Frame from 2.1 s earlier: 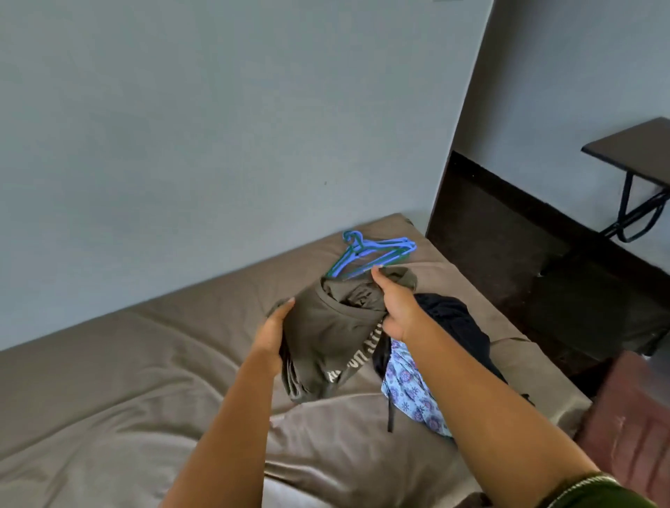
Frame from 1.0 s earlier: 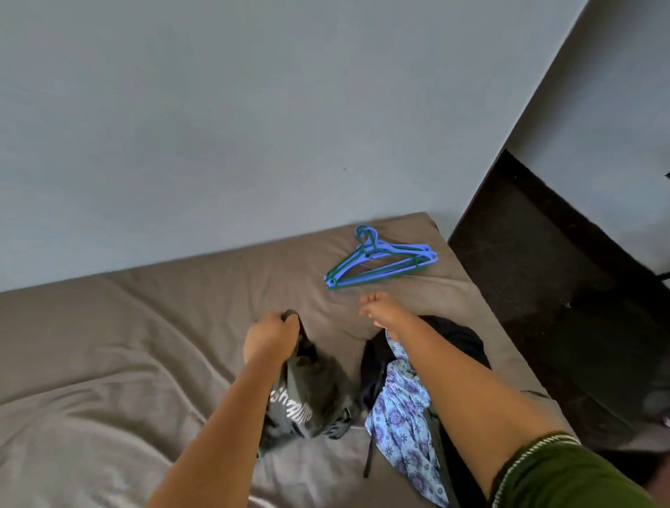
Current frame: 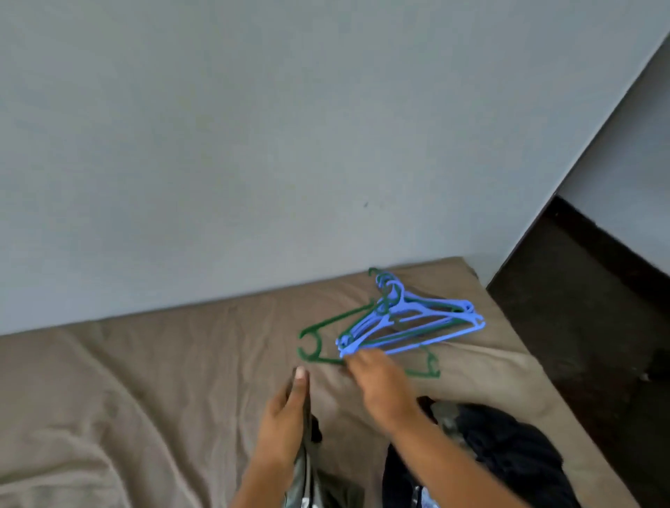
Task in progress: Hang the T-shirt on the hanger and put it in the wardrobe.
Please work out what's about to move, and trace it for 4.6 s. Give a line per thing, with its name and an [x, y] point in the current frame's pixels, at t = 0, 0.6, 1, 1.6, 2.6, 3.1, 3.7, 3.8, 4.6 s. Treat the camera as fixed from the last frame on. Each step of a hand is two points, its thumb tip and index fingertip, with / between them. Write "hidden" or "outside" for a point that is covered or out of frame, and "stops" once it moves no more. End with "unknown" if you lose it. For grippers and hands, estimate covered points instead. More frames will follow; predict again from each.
green plastic hanger: [368, 330] outside hidden hidden hidden outside hidden hidden hidden
right hand: [351, 370]/[348, 373] [372, 484]/[358, 466] unknown

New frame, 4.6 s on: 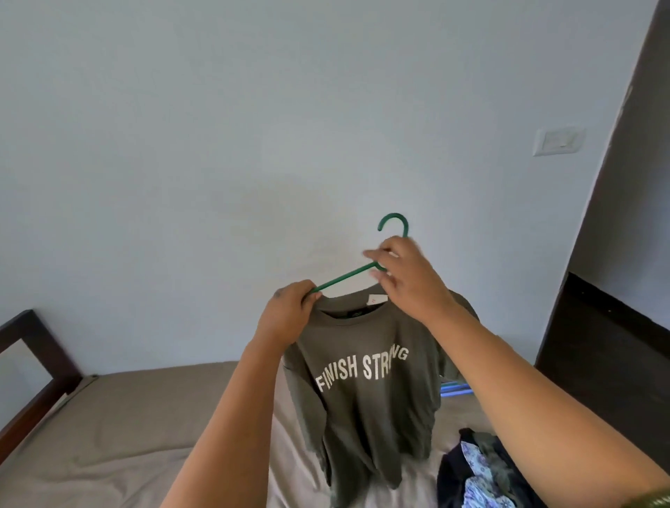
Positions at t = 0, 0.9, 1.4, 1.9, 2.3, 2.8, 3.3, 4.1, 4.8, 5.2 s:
olive FINISH STRONG T-shirt: [368, 388] [343, 370] [340, 393] outside hidden hidden hidden hidden hidden hidden
green plastic hanger: [368, 270] [311, 254] [341, 278] [545, 435] hidden hidden hidden hidden hidden hidden
left hand: [316, 292]/[311, 302] [275, 272]/[276, 282] [297, 282]/[300, 283] [393, 416]/[400, 392] unknown
right hand: [377, 266]/[367, 250] [419, 239]/[412, 253] [405, 298]/[410, 297] outside unknown

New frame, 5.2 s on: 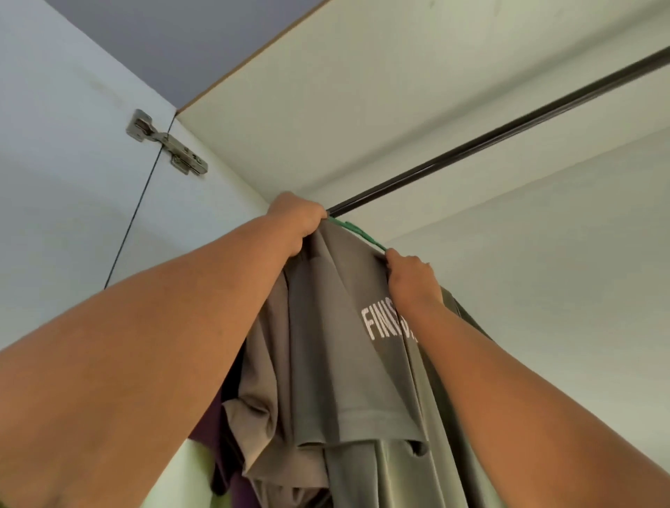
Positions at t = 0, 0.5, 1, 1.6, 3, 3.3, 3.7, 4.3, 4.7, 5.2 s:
olive FINISH STRONG T-shirt: [372, 377] [326, 397] [363, 438] hidden hidden hidden hidden hidden hidden hidden
green plastic hanger: [356, 231] [332, 238] [332, 240] hidden hidden hidden hidden hidden hidden hidden
left hand: [327, 215]/[313, 217] [273, 216]/[271, 218] [209, 299]/[204, 250] unknown
right hand: [405, 266]/[394, 262] [348, 282]/[341, 276] [244, 276]/[252, 250] unknown

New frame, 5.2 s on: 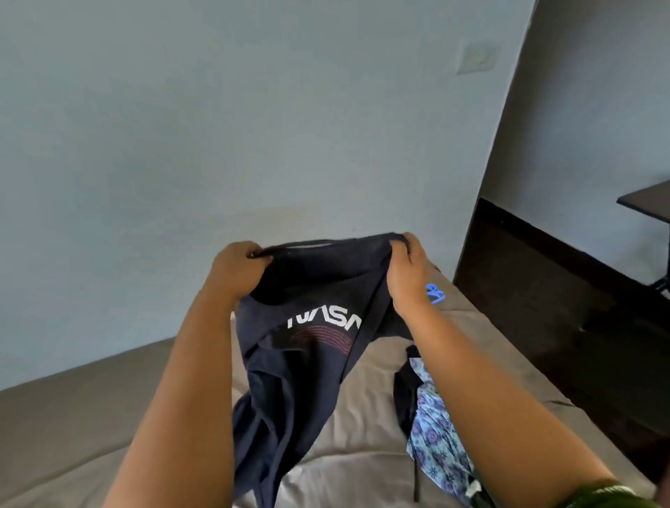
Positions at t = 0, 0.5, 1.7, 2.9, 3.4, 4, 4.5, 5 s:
dark NASA T-shirt: [304, 346] [324, 405] [318, 385] [278, 401] [299, 369] [309, 357] [317, 366] [313, 365]
blue plastic hanger: [393, 302] [393, 302] [346, 352] [272, 279] [282, 272] [299, 255] [310, 273] [311, 269]
left hand: [270, 258]/[266, 267] [334, 348]/[336, 360] [336, 305]/[331, 318] [250, 277]/[254, 251] [170, 293]/[177, 281] [236, 320]/[217, 302] [161, 296]/[171, 306] [194, 311]/[200, 310]
right hand: [394, 241]/[387, 243] [379, 341]/[376, 335] [359, 332]/[346, 300] [325, 275]/[324, 285] [314, 267]/[315, 275] [317, 245]/[318, 258] [309, 272]/[317, 277] [317, 275]/[324, 281]

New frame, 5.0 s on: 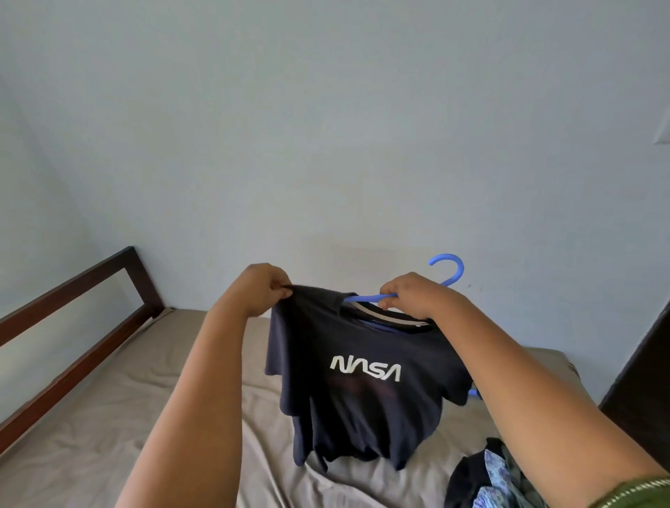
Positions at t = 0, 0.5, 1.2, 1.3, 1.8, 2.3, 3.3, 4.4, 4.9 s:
dark NASA T-shirt: [361, 382] [370, 386] [369, 373] [368, 367] [350, 373] [316, 408] hidden hidden hidden
blue plastic hanger: [393, 301] [383, 276] [376, 261] [368, 255] [371, 255] [335, 287] hidden hidden hidden
left hand: [286, 291]/[289, 293] [344, 287]/[341, 299] [319, 277]/[321, 282] [312, 274]/[312, 281] [311, 268]/[313, 275] [265, 296]/[267, 305] unknown
right hand: [382, 301]/[387, 309] [382, 273]/[382, 268] [466, 270]/[462, 275] [471, 270]/[465, 273] [434, 281]/[440, 256] [432, 300]/[431, 297] unknown

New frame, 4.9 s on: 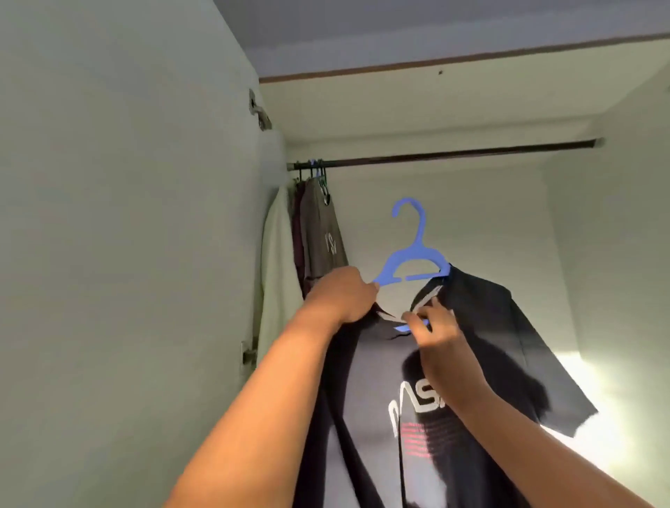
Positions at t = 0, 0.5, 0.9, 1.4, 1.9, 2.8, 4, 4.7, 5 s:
dark NASA T-shirt: [429, 408] [356, 292] [338, 256] [327, 251] [323, 268] hidden hidden hidden hidden
blue plastic hanger: [416, 262] [366, 209] [349, 204] [340, 194] [343, 204] hidden hidden hidden hidden
left hand: [375, 280]/[353, 292] [344, 210]/[338, 208] [331, 182]/[329, 180] [323, 172]/[323, 174] [321, 212]/[316, 180] outside unknown
right hand: [437, 344]/[410, 316] [375, 242]/[366, 241] [352, 215]/[347, 215] [341, 205]/[336, 205] [334, 233]/[338, 223] outside unknown

